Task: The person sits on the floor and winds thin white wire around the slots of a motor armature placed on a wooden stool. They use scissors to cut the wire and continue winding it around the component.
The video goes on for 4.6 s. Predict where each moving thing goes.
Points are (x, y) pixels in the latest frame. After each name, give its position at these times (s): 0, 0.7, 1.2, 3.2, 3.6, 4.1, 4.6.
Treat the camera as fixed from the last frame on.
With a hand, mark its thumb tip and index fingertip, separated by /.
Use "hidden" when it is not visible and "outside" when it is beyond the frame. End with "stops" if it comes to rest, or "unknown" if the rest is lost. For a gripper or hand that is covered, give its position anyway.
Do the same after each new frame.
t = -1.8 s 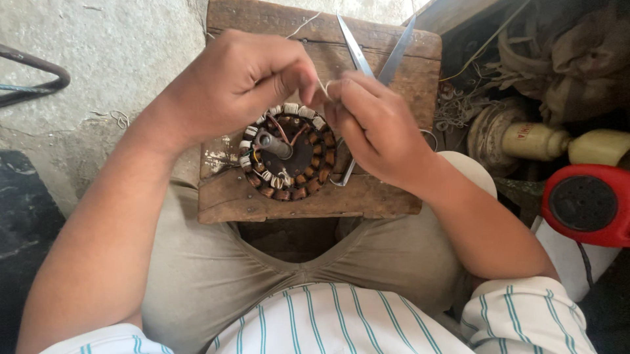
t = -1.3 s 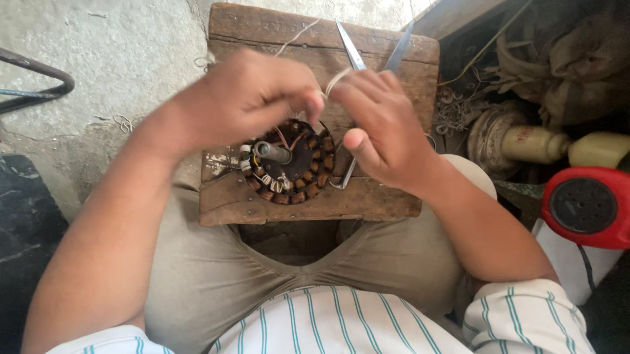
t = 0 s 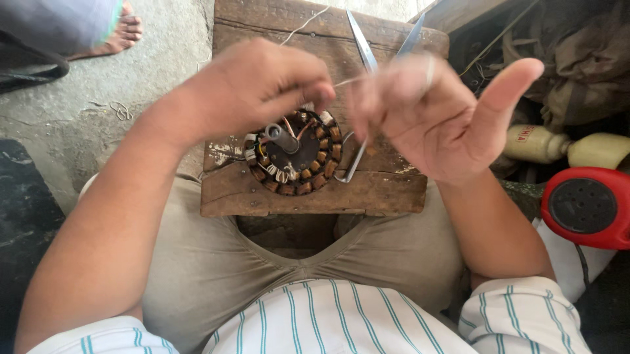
thin white wire: (346, 83) (344, 95) (355, 98) (259, 59) (317, 60) (349, 81) (355, 94)
left hand: (331, 95)/(320, 100) (332, 91)/(321, 94) (333, 92)/(321, 94) (213, 5)/(223, 16) (234, 34)/(243, 51) (299, 78)/(295, 87) (328, 98)/(327, 90)
right hand: (525, 62)/(382, 104) (424, 122)/(357, 127) (443, 120)/(374, 127) outside/(499, 141) (412, 85)/(392, 100) (447, 114)/(380, 102) (436, 116)/(371, 110)

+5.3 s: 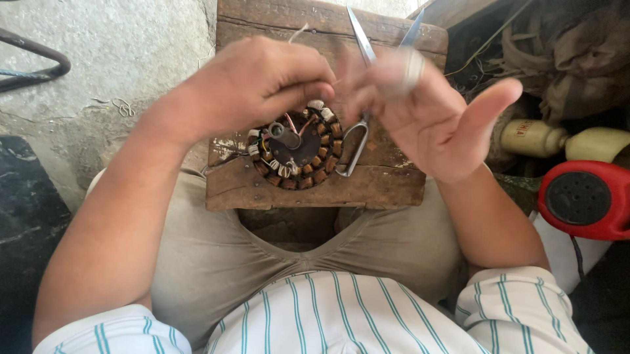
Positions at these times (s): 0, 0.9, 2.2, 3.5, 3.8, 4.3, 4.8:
thin white wire: (409, 72) (347, 87) (350, 70) (449, 35) hidden hidden hidden
left hand: (329, 97)/(326, 90) (328, 83)/(322, 80) (342, 82)/(348, 65) (321, 87)/(322, 67) (318, 90)/(313, 76) (297, 97)/(302, 87) (308, 106)/(307, 93)
right hand: (537, 76)/(377, 109) (349, 103)/(347, 118) (373, 64)/(350, 79) (449, 47)/(467, 47) (516, 70)/(565, 67) (337, 155)/(343, 133) (307, 185)/(299, 164)

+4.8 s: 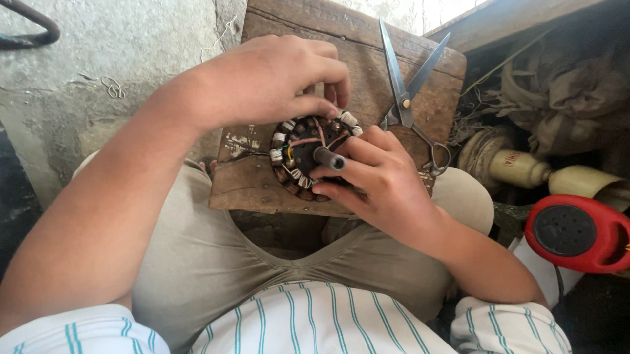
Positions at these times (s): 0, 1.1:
round motor armature with copper coils: (317, 155) (321, 143)
left hand: (333, 114)/(334, 100) outside
right hand: (321, 194)/(317, 172) (336, 189)/(337, 161)

